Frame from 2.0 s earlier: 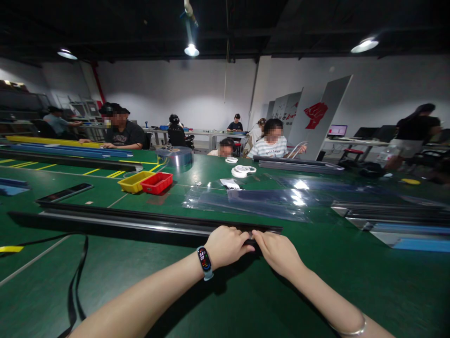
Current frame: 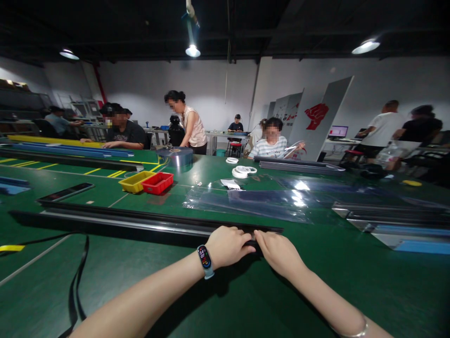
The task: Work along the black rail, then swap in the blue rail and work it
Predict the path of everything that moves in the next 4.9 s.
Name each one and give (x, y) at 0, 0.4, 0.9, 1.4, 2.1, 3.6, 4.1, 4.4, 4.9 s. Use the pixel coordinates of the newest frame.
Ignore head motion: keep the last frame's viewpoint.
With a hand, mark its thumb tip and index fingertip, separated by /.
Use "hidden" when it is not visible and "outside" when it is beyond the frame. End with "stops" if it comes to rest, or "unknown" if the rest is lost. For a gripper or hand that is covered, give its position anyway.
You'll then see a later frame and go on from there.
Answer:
left hand: (256, 251)/(250, 241) (256, 252)/(251, 241) (256, 251)/(250, 241) (256, 251)/(250, 240) (256, 251)/(249, 242) (255, 252)/(248, 242) (255, 251)/(249, 241) (255, 251)/(246, 242) (250, 250)/(236, 244)

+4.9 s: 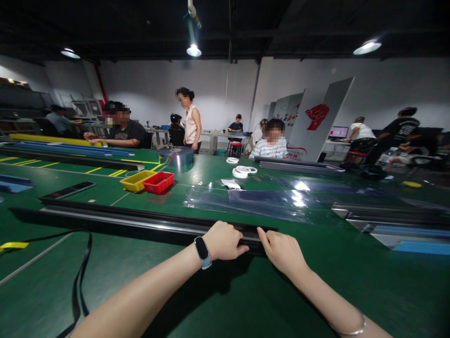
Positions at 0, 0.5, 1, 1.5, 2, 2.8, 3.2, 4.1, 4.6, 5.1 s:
left hand: (250, 249)/(237, 243) (256, 252)/(243, 244) (254, 252)/(241, 247) (254, 253)/(241, 247) (254, 252)/(246, 245) stops
right hand: (262, 232)/(268, 246) (258, 237)/(260, 245) (258, 237)/(261, 245) (261, 239)/(258, 238) (260, 237)/(261, 244) (258, 239)/(256, 241) (259, 239)/(259, 243) (258, 236)/(260, 245) stops

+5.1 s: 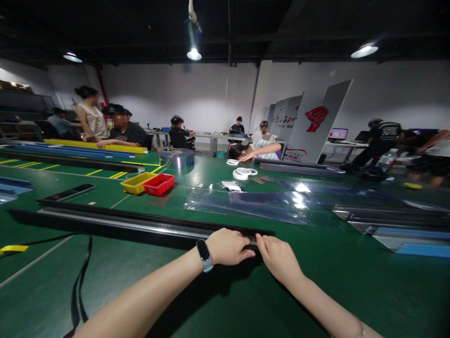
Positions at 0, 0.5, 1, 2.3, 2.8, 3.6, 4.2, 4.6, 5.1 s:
left hand: (255, 255)/(248, 248) (253, 254)/(245, 248) (259, 257)/(237, 250) (256, 260)/(251, 249) (256, 257)/(252, 248) (256, 257)/(248, 248) stops

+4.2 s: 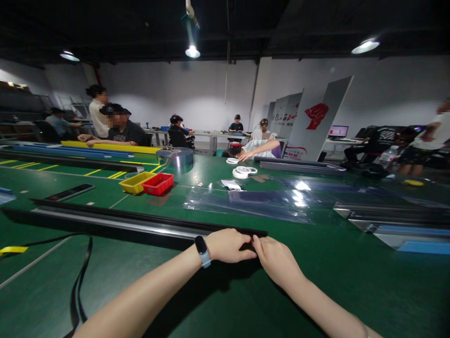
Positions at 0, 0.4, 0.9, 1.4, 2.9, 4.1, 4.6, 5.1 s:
long black rail: (143, 227) (143, 227) (143, 227) (143, 227) (151, 228) (158, 229) (158, 229) (162, 230)
left hand: (257, 257)/(250, 248) (257, 257)/(249, 249) (257, 256)/(247, 248) (256, 256)/(244, 251) (252, 253)/(239, 245) (254, 250)/(239, 243) (254, 250)/(239, 243) (248, 246)/(231, 239)
right hand: (259, 244)/(257, 246) (262, 246)/(256, 244) (258, 241)/(260, 250) (257, 241)/(258, 249) (263, 238)/(265, 244) (267, 235)/(270, 241) (260, 232)/(267, 245) (270, 233)/(274, 244)

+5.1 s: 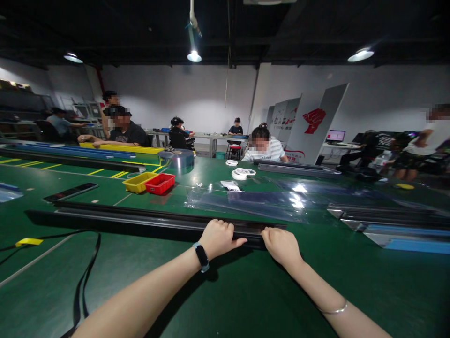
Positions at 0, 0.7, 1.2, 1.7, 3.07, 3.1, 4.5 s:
long black rail: (165, 225) (171, 226) (171, 225) (174, 225) (184, 227) (185, 227) (191, 227)

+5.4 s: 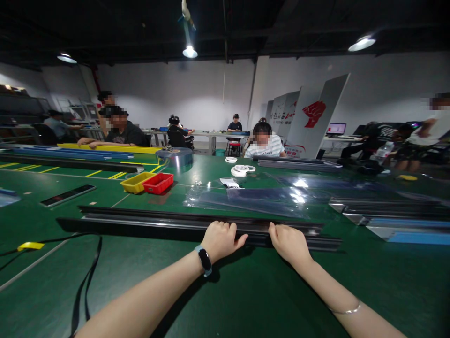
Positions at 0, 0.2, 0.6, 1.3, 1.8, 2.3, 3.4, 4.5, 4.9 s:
long black rail: (198, 228) (196, 228) (199, 228) (207, 230) (208, 229) (211, 230) (219, 231) (232, 232) (231, 232)
left hand: (245, 236)/(232, 233) (246, 236)/(233, 233) (247, 237)/(236, 232) (249, 241)/(239, 237) (250, 242)/(240, 237) (250, 241)/(241, 236) (247, 239)/(235, 234) stops
right hand: (271, 225)/(277, 238) (269, 225)/(275, 238) (259, 225)/(265, 237) (271, 227)/(277, 240) (266, 226)/(273, 238) (259, 226)/(265, 237) (267, 227)/(273, 238) (274, 227)/(279, 239) (274, 228)/(279, 241)

